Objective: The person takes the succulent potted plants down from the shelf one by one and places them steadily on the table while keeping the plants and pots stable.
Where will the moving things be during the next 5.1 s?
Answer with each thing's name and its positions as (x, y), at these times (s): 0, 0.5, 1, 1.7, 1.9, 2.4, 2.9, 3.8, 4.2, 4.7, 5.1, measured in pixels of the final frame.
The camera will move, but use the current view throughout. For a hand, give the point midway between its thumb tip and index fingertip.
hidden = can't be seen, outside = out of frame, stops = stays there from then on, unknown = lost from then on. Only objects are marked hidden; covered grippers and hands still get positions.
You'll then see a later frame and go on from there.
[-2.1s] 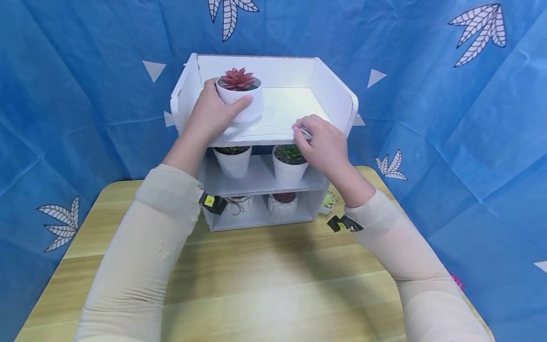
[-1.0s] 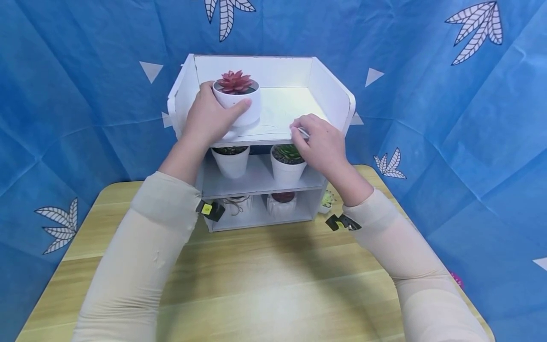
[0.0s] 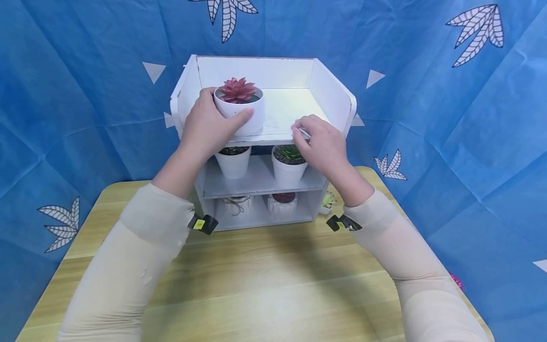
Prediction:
red succulent in round white pot: (238, 107) (238, 111) (238, 117) (228, 123) (224, 127) (212, 133) (198, 142) (183, 160) (174, 167) (162, 173) (160, 178)
left hand: (228, 96) (228, 101) (227, 106) (217, 113) (213, 116) (200, 122) (185, 132) (169, 151) (160, 158) (146, 167) (143, 173)

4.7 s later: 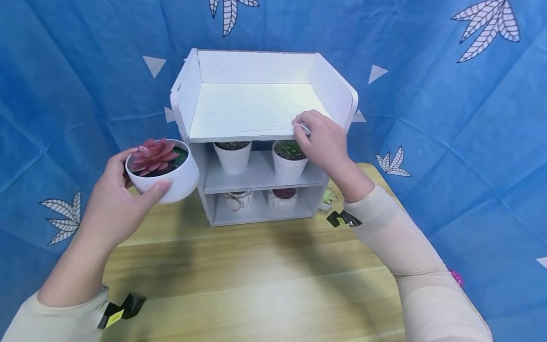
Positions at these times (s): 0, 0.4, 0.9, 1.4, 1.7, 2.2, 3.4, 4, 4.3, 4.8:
red succulent in round white pot: (162, 170) (160, 175) (160, 178) (163, 180) (163, 181) (165, 184) (181, 195) (185, 203) (187, 204) (188, 206)
left hand: (146, 163) (143, 169) (143, 173) (147, 177) (148, 177) (152, 182) (170, 193) (176, 200) (179, 202) (181, 205)

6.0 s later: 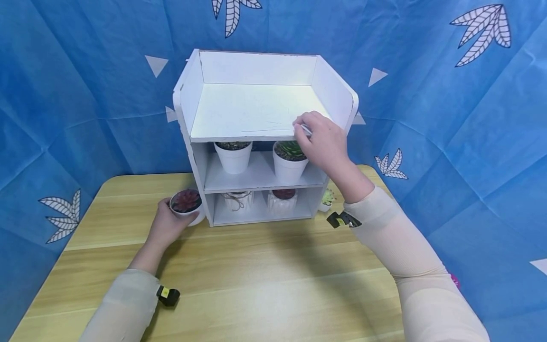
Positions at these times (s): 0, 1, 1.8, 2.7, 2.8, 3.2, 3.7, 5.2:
left hand: (179, 206) (180, 207) (176, 205) (173, 200) (173, 199) (173, 193) (176, 185) (181, 164)

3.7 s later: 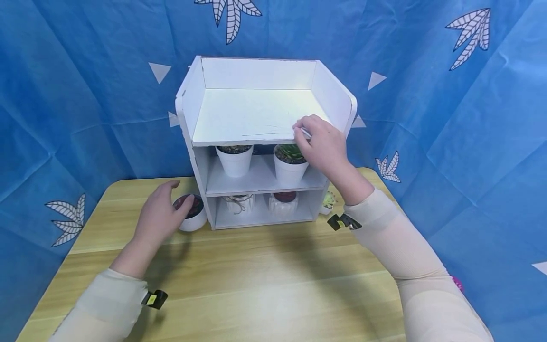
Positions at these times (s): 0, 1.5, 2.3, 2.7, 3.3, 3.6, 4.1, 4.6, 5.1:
left hand: (179, 189) (184, 167) (191, 152) (207, 140) (228, 128) (233, 125) stops

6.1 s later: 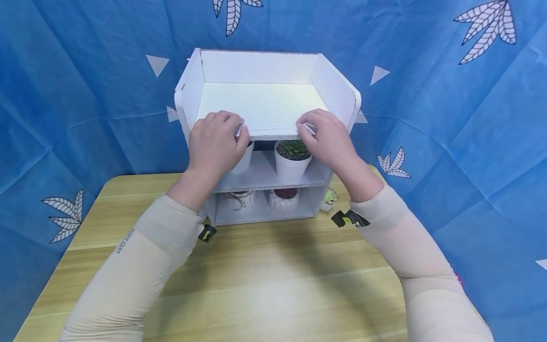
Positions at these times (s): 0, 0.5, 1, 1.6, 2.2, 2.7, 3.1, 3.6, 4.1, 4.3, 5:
left hand: (239, 122) (239, 123) (250, 137) (264, 153) (265, 155) unknown
right hand: (294, 125) (300, 125) (322, 139) (347, 161) (356, 170) (347, 178) (336, 179) (333, 178) (327, 176) (325, 177) (310, 166)

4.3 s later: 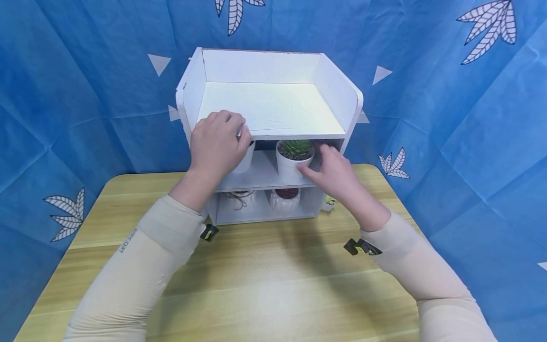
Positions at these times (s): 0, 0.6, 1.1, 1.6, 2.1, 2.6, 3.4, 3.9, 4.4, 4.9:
green succulent in tapered white pot: (294, 160) (294, 160) (295, 154) (295, 154) (296, 154) (297, 158) (304, 176) (310, 181) (318, 182) (327, 183)
left hand: (240, 123) (236, 120) (232, 109) unknown
right hand: (305, 158) (293, 147) (287, 137) (285, 138) (285, 139) (287, 144) (317, 175) (331, 182) (337, 181) (345, 183)

